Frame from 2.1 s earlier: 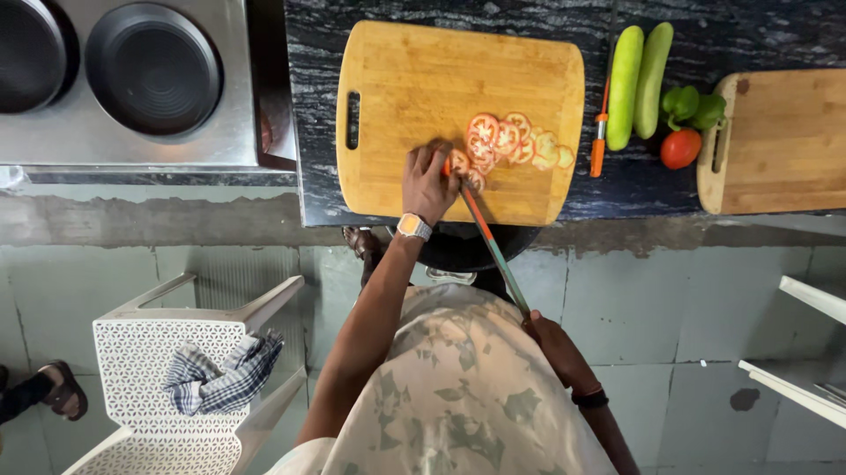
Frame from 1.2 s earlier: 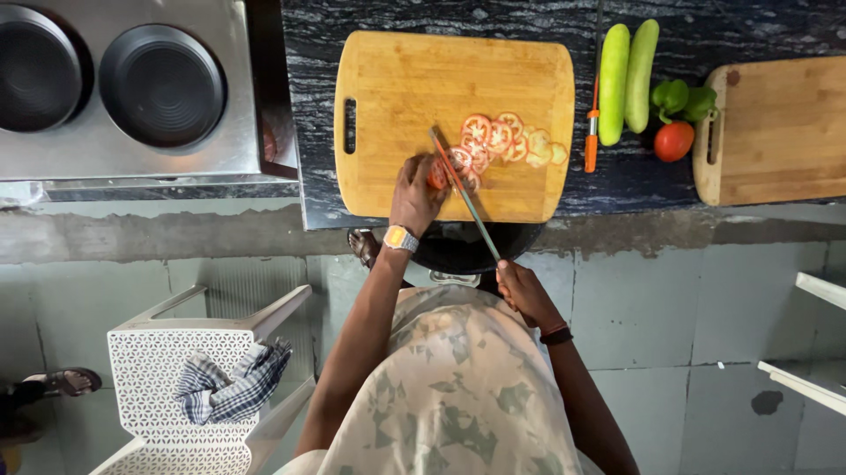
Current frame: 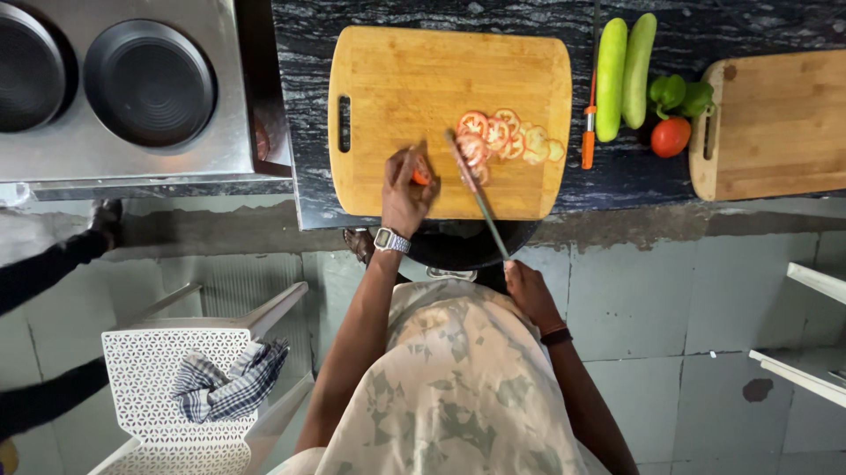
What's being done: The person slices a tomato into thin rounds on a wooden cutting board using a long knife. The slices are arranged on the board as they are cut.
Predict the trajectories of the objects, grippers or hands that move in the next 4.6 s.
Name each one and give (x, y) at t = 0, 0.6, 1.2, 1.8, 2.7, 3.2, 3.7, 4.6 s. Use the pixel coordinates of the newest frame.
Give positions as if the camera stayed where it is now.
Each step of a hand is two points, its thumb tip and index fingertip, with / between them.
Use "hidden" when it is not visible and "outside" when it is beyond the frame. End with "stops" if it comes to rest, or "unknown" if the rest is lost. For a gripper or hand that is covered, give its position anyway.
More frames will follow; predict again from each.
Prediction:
long knife with orange and teal blade: (484, 207) (478, 191) (425, 133) (422, 125) (427, 138) (442, 170) (457, 203) (483, 220)
partly sliced tomato: (419, 173) (431, 172) stops
left hand: (432, 182)/(415, 147) (441, 188)/(432, 161) (437, 188)/(434, 165) (436, 188)/(433, 164) (437, 189)/(436, 167) (436, 189)/(435, 169) (437, 190)/(435, 168) (436, 187)/(425, 163)
right hand: (509, 263)/(511, 278) (505, 246)/(502, 267) (451, 188)/(451, 216) (449, 180)/(452, 211) (458, 196)/(461, 226) (469, 220)/(471, 248) (485, 258)/(487, 286) (516, 261)/(506, 292)

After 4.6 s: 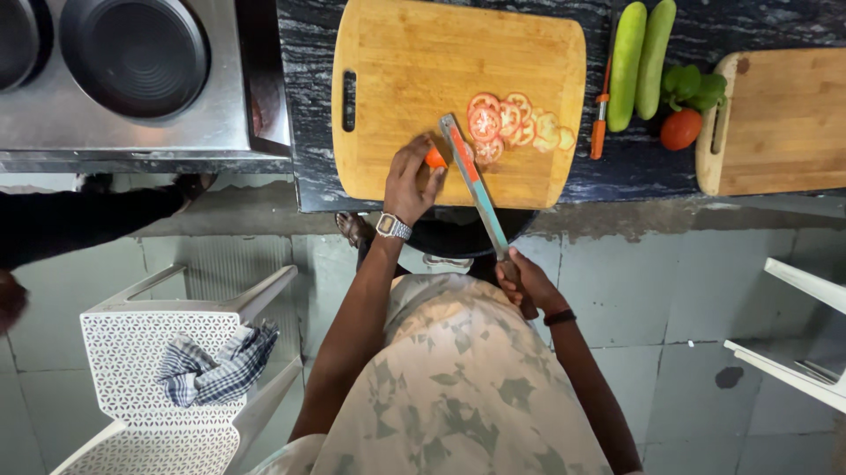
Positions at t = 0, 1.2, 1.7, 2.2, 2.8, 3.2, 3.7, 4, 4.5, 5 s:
long knife with orange and teal blade: (484, 205) (432, 107) (429, 105) (434, 112) (449, 155) (467, 205) (483, 234) (490, 235) (497, 204) (505, 193)
right hand: (515, 247)/(504, 278) (459, 161)/(457, 191) (459, 160)/(459, 193) (464, 171)/(463, 202) (480, 215)/(481, 233) (497, 256)/(498, 280) (513, 281)/(515, 304) (524, 277)/(519, 308) (530, 246)/(524, 280) (533, 239)/(531, 275)

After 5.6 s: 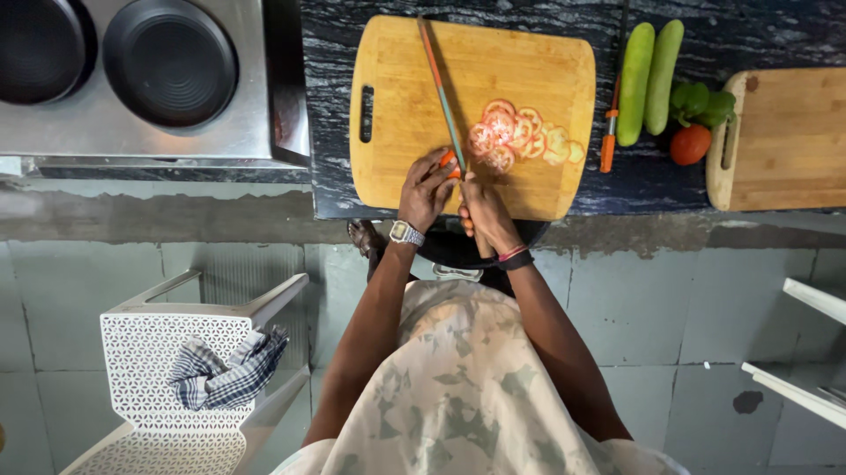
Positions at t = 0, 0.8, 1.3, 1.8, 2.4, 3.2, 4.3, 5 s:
long knife with orange and teal blade: (449, 119) (447, 119) (451, 139) (457, 167) (475, 215) (487, 237) (500, 220) (502, 213)
left hand: (455, 181)/(454, 161) (454, 182)/(454, 162) (452, 181)/(453, 161) (450, 181)/(451, 161) (450, 174)/(444, 154) (458, 184)/(447, 155) (456, 179)/(435, 147) (455, 183)/(442, 159)
right hand: (470, 174)/(464, 201) (470, 174)/(466, 203) (473, 193)/(469, 222) (478, 220)/(475, 247) (505, 267)/(506, 290) (516, 282)/(516, 302) (529, 268)/(523, 299) (531, 260)/(519, 291)

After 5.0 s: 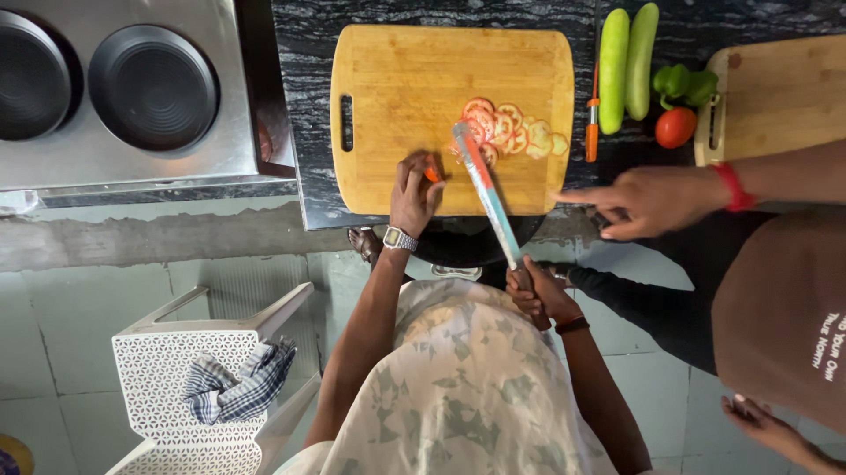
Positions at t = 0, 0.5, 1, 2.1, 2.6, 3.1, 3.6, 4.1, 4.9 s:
long knife with orange and teal blade: (494, 208) (498, 175) (445, 132) (433, 120) (436, 132) (452, 178) (476, 226) (495, 245) (511, 213)
left hand: (442, 182)/(426, 160) (453, 184)/(437, 161) (449, 186)/(445, 163) (444, 181)/(443, 162) (445, 181)/(441, 163) (444, 180)/(441, 163) (444, 181)/(437, 167) (441, 181)/(443, 162) (447, 180)/(440, 157)
right hand: (527, 254)/(518, 286) (524, 232)/(505, 261) (471, 191)/(464, 221) (458, 179)/(458, 208) (461, 192)/(459, 220) (477, 231)/(478, 256) (506, 284)/(511, 305) (532, 294)/(535, 322) (538, 261)/(533, 294)

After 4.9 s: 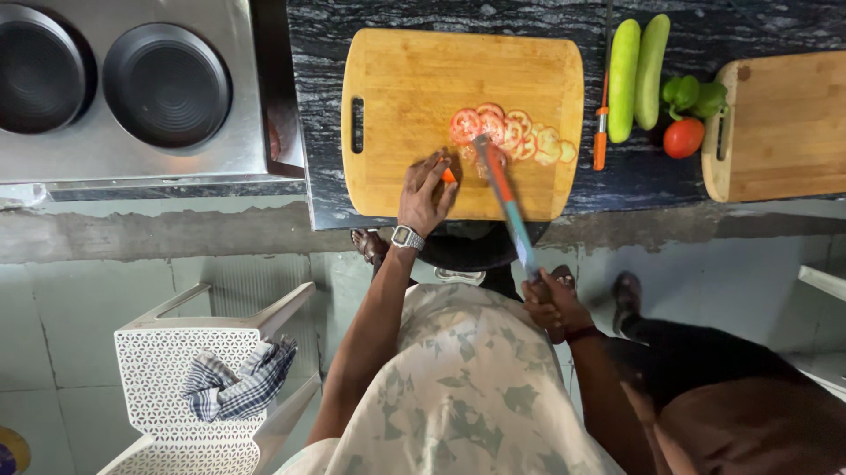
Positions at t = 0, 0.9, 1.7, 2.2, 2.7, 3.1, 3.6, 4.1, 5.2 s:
long knife with orange and teal blade: (514, 218) (471, 142) (457, 185) (464, 181) (466, 178) (453, 133) (419, 106) (415, 102) (422, 129)
partly sliced tomato: (447, 173) (445, 173) (458, 196) (453, 195) (448, 194) (449, 169) (429, 159) (423, 156) (421, 155)
pile of tomato slices: (506, 136) (489, 132) stops
left hand: (451, 183)/(445, 160) (452, 187)/(449, 166) (469, 200)/(465, 192) unknown
right hand: (541, 266)/(536, 299) (489, 201)/(487, 227) (485, 242)/(480, 257) (490, 235)/(486, 262) (485, 233)/(487, 264) (466, 182)/(466, 210) (443, 162)/(441, 188) (441, 160)/(439, 187) (449, 185)/(449, 212)

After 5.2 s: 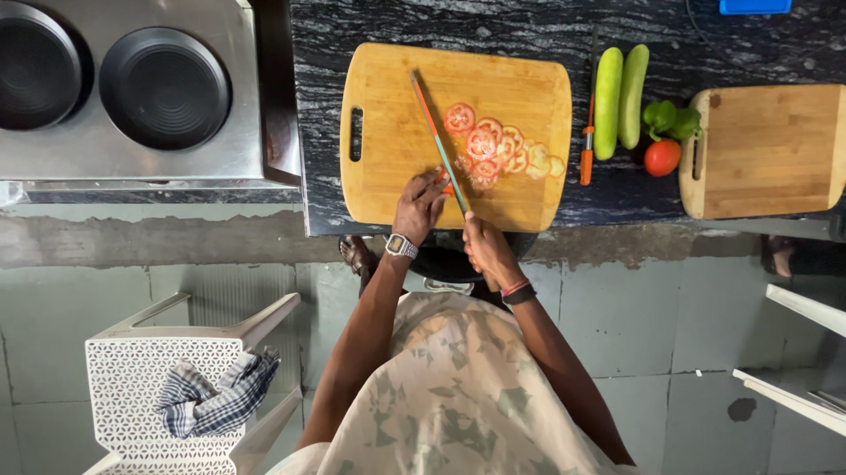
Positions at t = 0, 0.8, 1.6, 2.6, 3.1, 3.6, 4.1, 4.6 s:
long knife with orange and teal blade: (446, 158) (469, 227) (496, 212) (592, 307) (452, 162) (435, 136) (439, 143) (447, 162)
partly sliced tomato: (446, 183) (446, 184) (442, 181) (565, 288) (463, 206) (452, 186) stops
pile of tomato slices: (500, 145) (500, 145) (499, 145) (519, 157) stops
left hand: (445, 196)/(446, 176) (444, 195)/(445, 175) (452, 196)/(446, 174) (567, 304)/(571, 286) (465, 217)/(464, 205) (454, 200)/(452, 181) stops
right hand: (470, 213)/(468, 240) (493, 282)/(497, 293) (527, 256)/(517, 288) (606, 357)/(587, 386) (483, 214)/(486, 244) (467, 186)/(469, 218) (467, 194)/(471, 226) (476, 212)/(477, 243)

